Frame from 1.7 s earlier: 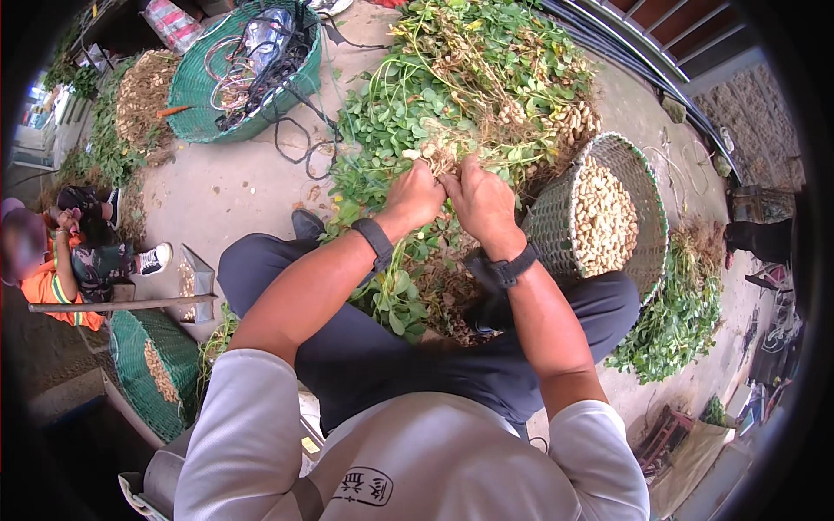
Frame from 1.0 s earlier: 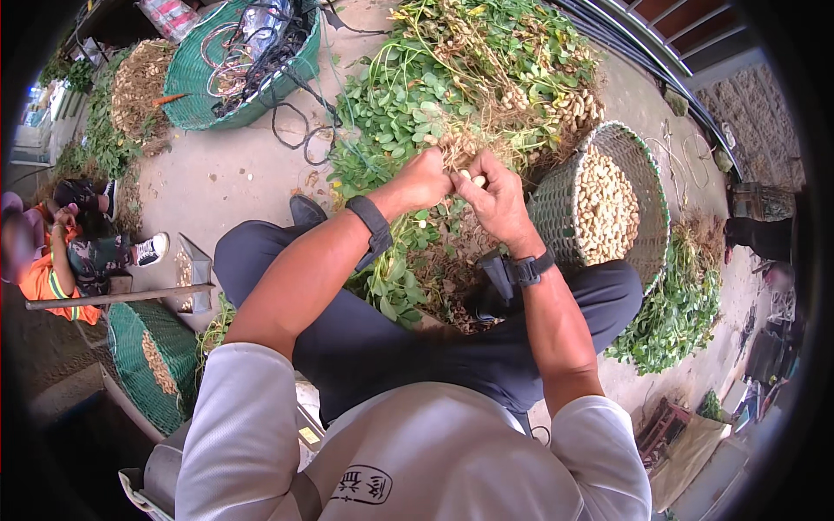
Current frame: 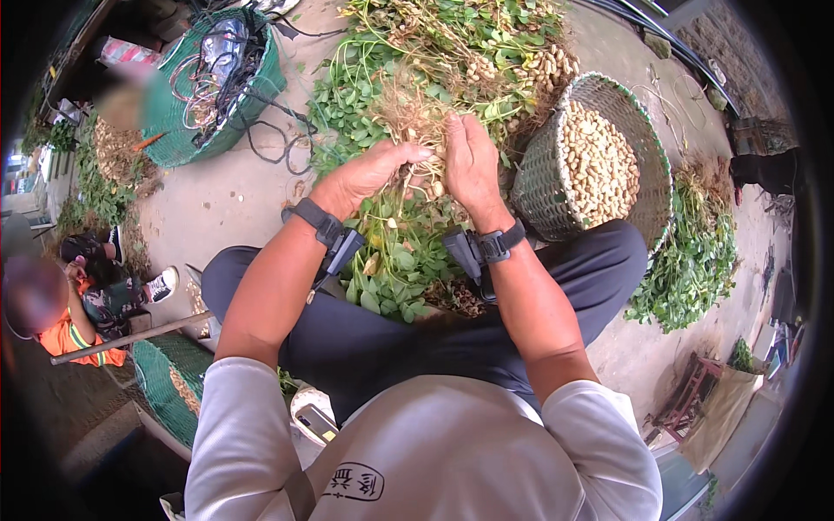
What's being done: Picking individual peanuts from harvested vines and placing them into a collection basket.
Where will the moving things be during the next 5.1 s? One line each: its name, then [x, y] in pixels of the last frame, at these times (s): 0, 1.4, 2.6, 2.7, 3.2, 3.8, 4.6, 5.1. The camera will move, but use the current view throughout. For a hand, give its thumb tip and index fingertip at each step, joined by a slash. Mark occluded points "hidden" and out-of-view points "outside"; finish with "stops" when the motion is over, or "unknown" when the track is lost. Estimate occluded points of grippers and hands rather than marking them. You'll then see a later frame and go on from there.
leafy peanut plant: [401, 202] [313, 163] [443, 213] [451, 206] [448, 202] [415, 202] [427, 200] [428, 213]
left hand: [427, 149]/[434, 161] [292, 103]/[310, 112] [464, 172]/[449, 186] [466, 165]/[449, 183] [466, 174]/[481, 158] [411, 162]/[433, 147] [440, 166]/[441, 176] [434, 172]/[448, 185]
right hand: [451, 119]/[449, 136] [292, 78]/[303, 75] [468, 149]/[456, 147] [467, 147]/[454, 145] [479, 160]/[460, 154] [608, 104]/[622, 108] [444, 130]/[449, 154] [442, 146]/[436, 160]

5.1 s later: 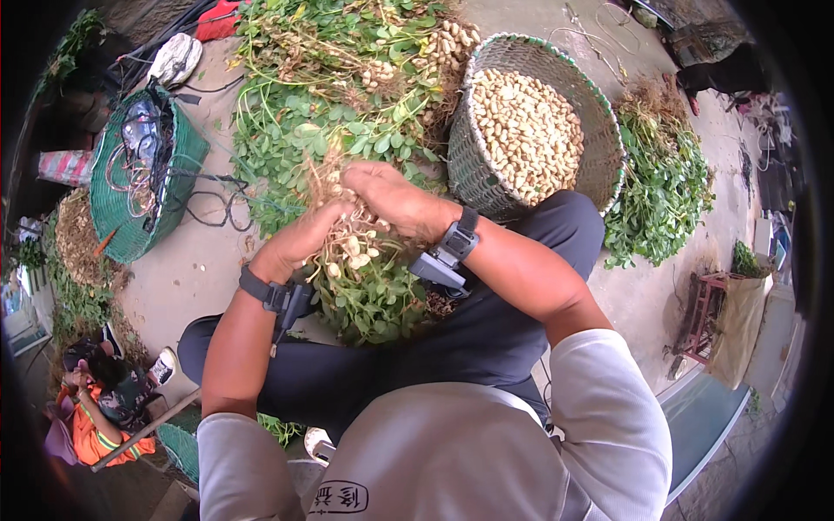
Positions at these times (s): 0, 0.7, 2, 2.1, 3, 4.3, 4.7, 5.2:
leafy peanut plant: [352, 247] [351, 234] [355, 239] [354, 244] [335, 245] [333, 241] [315, 236] [303, 263]
handful of peanut pods: hidden hidden hidden hidden hidden hidden [319, 150] [263, 203]
left hand: [345, 205]/[365, 211] [334, 180]/[350, 176] [335, 173]/[363, 186] [338, 178]/[366, 193] [319, 166]/[341, 196] [314, 180]/[325, 158] [271, 183]/[294, 174] [276, 205]/[288, 194]
right hand: [344, 179]/[343, 193] [347, 153]/[343, 168] [357, 161]/[354, 167] [360, 163]/[355, 167] [456, 85]/[470, 86] [354, 159]/[368, 157] [329, 113]/[298, 139] [247, 214]/[255, 200]

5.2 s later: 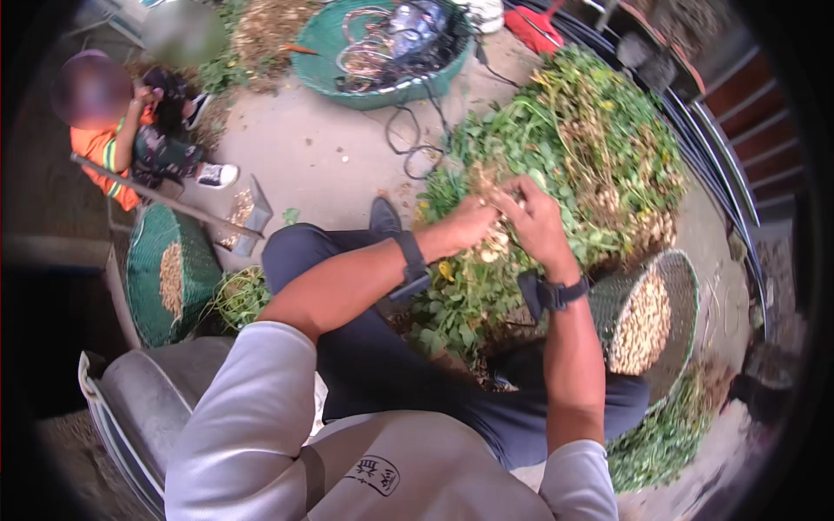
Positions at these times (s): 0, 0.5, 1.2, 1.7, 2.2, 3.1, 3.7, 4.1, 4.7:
leafy peanut plant: [480, 260] [498, 255] [498, 266] [474, 247] [477, 245] [508, 268] [501, 259] [499, 260] [489, 262]
left hand: [499, 205]/[509, 207] [525, 211]/[524, 222] [509, 178]/[530, 195] [487, 166]/[508, 175] [483, 163]/[503, 174] [507, 181]/[519, 185] [509, 179]/[523, 195] [514, 181]/[520, 201] [502, 163]/[505, 184]
right hand: [506, 195]/[510, 191] [567, 187]/[558, 200] [591, 260]/[600, 249] [505, 262]/[498, 272] [477, 227]/[498, 217] [678, 297]/[695, 294] [535, 238]/[527, 231] [526, 248]/[523, 252] [566, 279]/[568, 277]

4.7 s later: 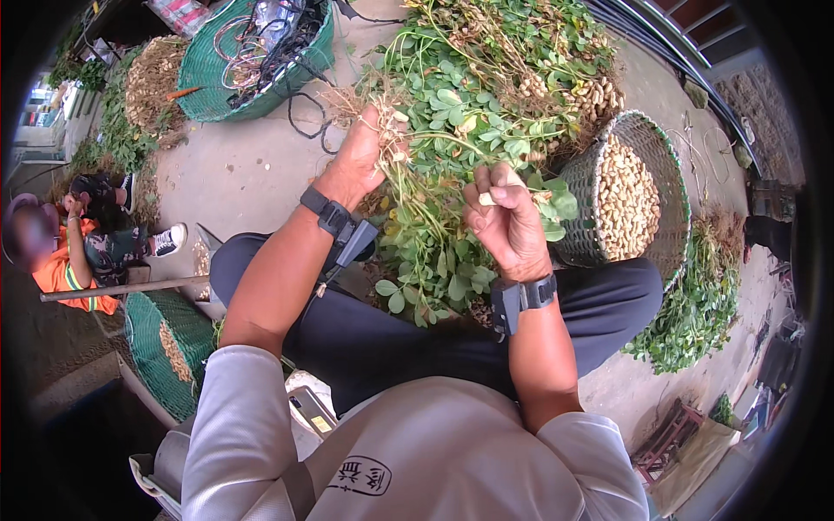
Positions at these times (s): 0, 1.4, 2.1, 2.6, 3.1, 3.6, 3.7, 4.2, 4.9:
leafy peanut plant: [417, 202] [442, 198] [419, 209] [419, 209] [413, 197] [430, 194] [425, 191] [442, 202] [406, 167]
handful of peanut pods: [487, 199] hidden hidden hidden [485, 224] hidden hidden hidden hidden
left hand: [385, 99]/[398, 118] [444, 119]/[458, 146] [406, 114]/[423, 146] [405, 116]/[425, 141] [393, 107]/[418, 116] [432, 115]/[450, 133] [437, 119]/[444, 135] [419, 106]/[438, 130] [336, 49]/[369, 59]
right hand: [496, 186]/[498, 182] [463, 183]/[471, 200] [439, 165]/[441, 175] [441, 176]/[448, 172] [486, 203]/[476, 208] [447, 157]/[449, 178] [435, 168]/[437, 189] [558, 167]/[556, 186] [411, 219]/[419, 189]

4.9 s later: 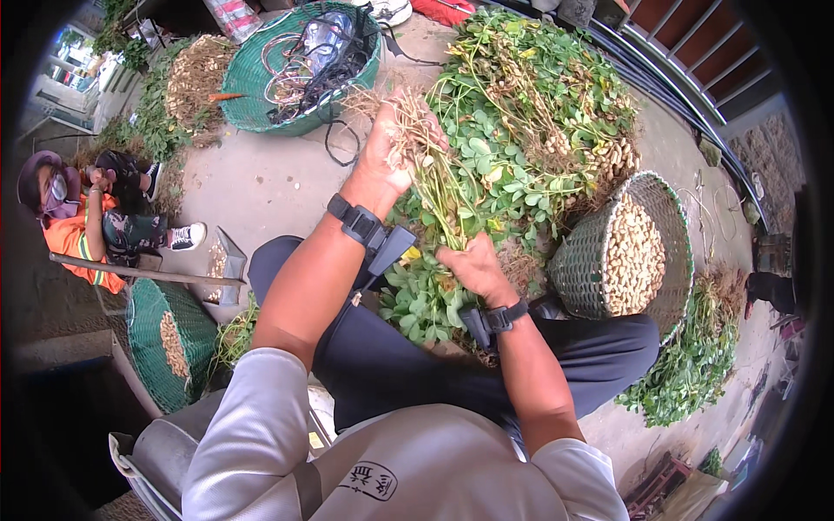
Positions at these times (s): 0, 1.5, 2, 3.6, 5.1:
leafy peanut plant: [438, 208] [707, 331] [703, 339] stops
thin peanut vine: hidden hidden [507, 100] [463, 139] [665, 222]
peanut plant with yellowed leaves: [537, 111] [537, 111] [541, 118] [578, 150] [500, 189]
left hand: [392, 90]/[420, 105] [483, 169]/[485, 171] [482, 181]/[488, 182] [469, 166]/[472, 161] [549, 198]/[545, 159]
right hand: [435, 257]/[445, 230] [697, 294]/[711, 287] [551, 144]/[557, 132] [589, 176]/[584, 171] [684, 260]/[689, 258]

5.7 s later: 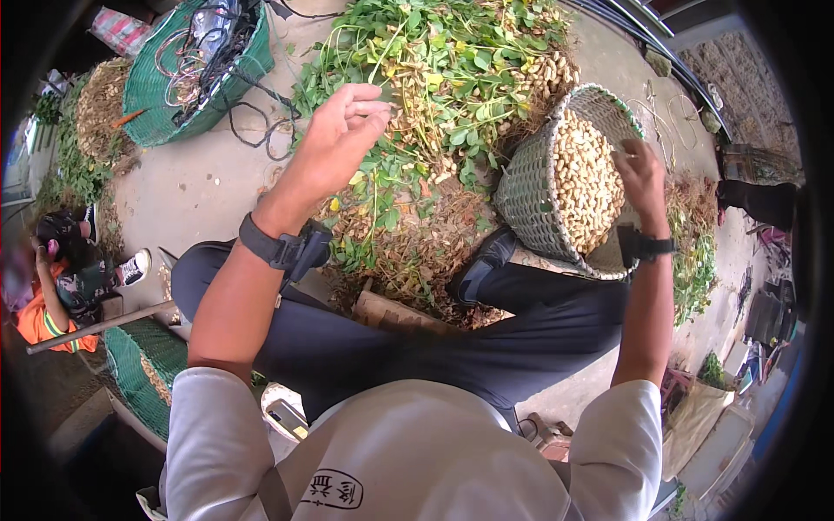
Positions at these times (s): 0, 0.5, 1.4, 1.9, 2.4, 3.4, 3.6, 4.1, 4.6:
peanut plant with yellowed leaves: [420, 128] [428, 122] [421, 216] [377, 182] [399, 192] [383, 200] [387, 204] [385, 202] [402, 202]
left hand: [382, 117]/[380, 93] [323, 108]/[323, 84] [421, 227]/[454, 172] [400, 168]/[410, 142] [416, 163]/[426, 171] [410, 167]/[418, 182] [410, 152]/[419, 171] [407, 156]/[400, 179] [429, 169]/[428, 187]
right hand: [619, 162]/[625, 152] [427, 164]/[447, 151] [453, 184]/[425, 186] [477, 131]/[440, 145] [450, 125]/[427, 135] [415, 139]/[413, 157] [427, 129]/[409, 147] [424, 141]/[417, 145] [440, 144]/[425, 149]

